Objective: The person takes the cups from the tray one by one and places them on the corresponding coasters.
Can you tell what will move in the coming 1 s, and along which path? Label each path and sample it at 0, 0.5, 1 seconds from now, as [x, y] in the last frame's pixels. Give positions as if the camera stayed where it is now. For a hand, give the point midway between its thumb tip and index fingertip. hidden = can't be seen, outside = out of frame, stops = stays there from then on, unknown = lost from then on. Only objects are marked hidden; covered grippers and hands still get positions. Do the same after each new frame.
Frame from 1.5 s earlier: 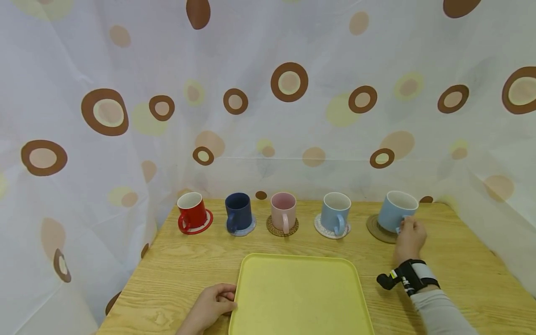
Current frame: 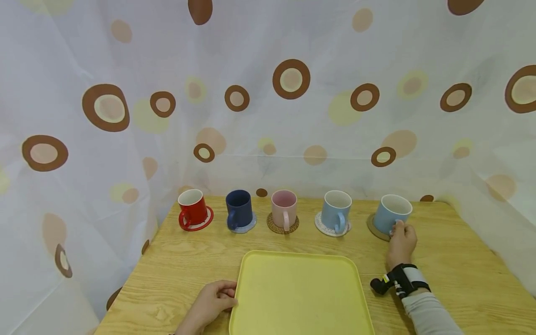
right hand: [398, 220] [405, 226] [425, 234]

